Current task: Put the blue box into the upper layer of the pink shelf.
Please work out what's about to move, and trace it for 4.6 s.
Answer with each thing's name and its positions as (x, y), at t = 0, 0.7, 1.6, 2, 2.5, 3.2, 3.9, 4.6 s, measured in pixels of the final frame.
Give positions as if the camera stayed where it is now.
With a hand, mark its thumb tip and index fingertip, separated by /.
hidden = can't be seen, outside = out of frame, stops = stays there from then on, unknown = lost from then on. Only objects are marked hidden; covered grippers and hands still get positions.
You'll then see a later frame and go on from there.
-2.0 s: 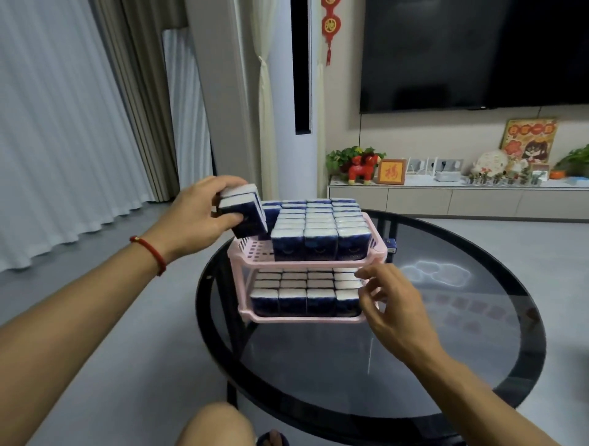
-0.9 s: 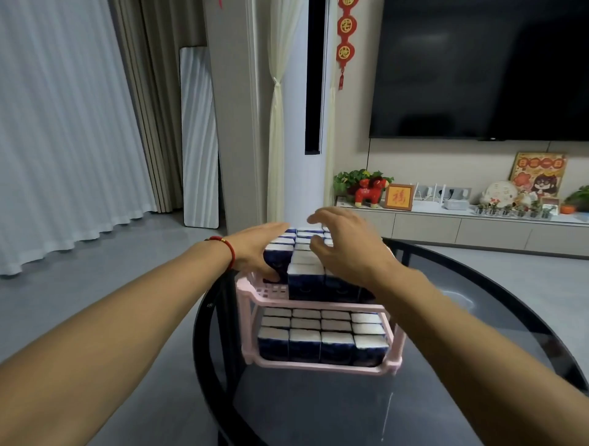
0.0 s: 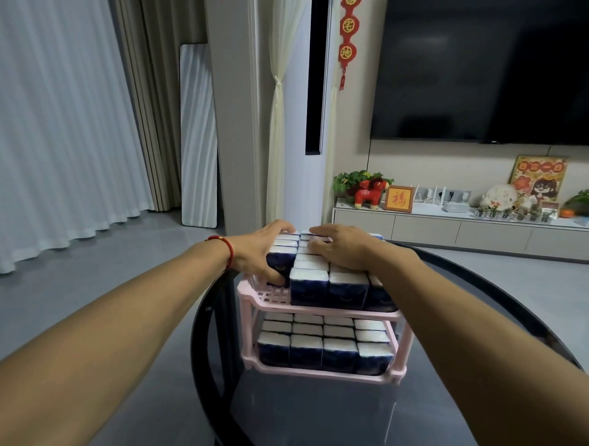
pair of blue tissue packs: hidden (466, 310) (425, 295) (508, 347) (564, 426) outside outside (283, 300)
single blue tissue pack: (423, 289) (423, 289) (430, 288) (503, 343) (528, 384) stops
left hand: (284, 282)/(295, 232) (390, 328)/(416, 321) (472, 416)/(474, 397) (462, 402)/(448, 382) (474, 385)/(443, 353) (466, 422)/(440, 389) outside/(408, 392) (262, 302)/(278, 261)
right hand: (309, 239)/(309, 229) (451, 320)/(440, 305) (385, 298)/(377, 283) (446, 348)/(435, 326) (541, 390)/(529, 381) (474, 442)/(479, 382) (419, 431)/(411, 386) (375, 353)/(364, 343)

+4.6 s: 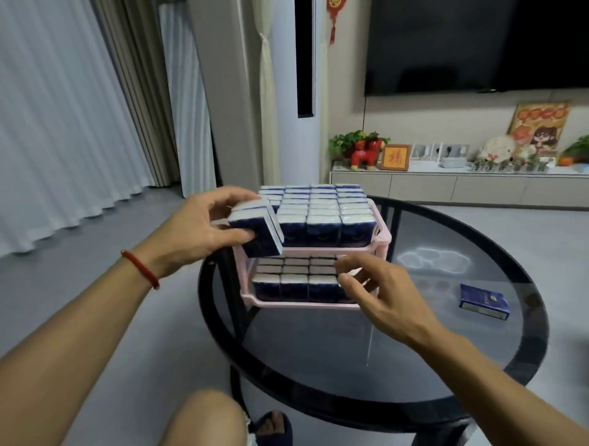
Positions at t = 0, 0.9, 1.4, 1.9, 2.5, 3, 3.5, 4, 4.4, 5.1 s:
pair of blue tissue packs: (257, 227) (261, 221) (259, 218) (264, 220) (265, 220) (264, 220) stops
single blue tissue pack: (484, 302) (484, 302) (484, 302) (484, 302) (484, 302) (484, 302) (484, 302) (484, 302) (466, 304) (370, 287)
left hand: (248, 239)/(258, 205) (263, 236)/(271, 195) (265, 239)/(269, 176) (268, 235)/(277, 186) (268, 238)/(279, 192) (269, 240)/(274, 181) (326, 248)/(323, 202) (338, 245)/(344, 212) (406, 322)/(423, 302) (355, 297)/(349, 278)
right hand: (342, 274)/(335, 269) (286, 237)/(283, 200) (277, 195)/(285, 173) (286, 203)/(293, 189) (279, 203)/(281, 188) (392, 213)/(389, 196) (353, 240)/(346, 211) (455, 290)/(456, 265) (452, 308)/(456, 295) (396, 283)/(379, 280)

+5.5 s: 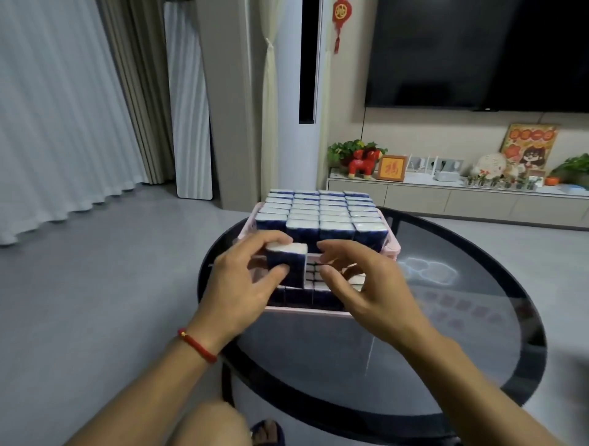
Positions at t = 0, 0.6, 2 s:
single blue tissue pack: (286, 264) (271, 233) (272, 235)
left hand: (284, 267)/(289, 238) (268, 233)/(273, 215) (294, 173)/(295, 194)
right hand: (325, 268)/(320, 245) (330, 260)/(326, 220) (349, 177)/(346, 188)

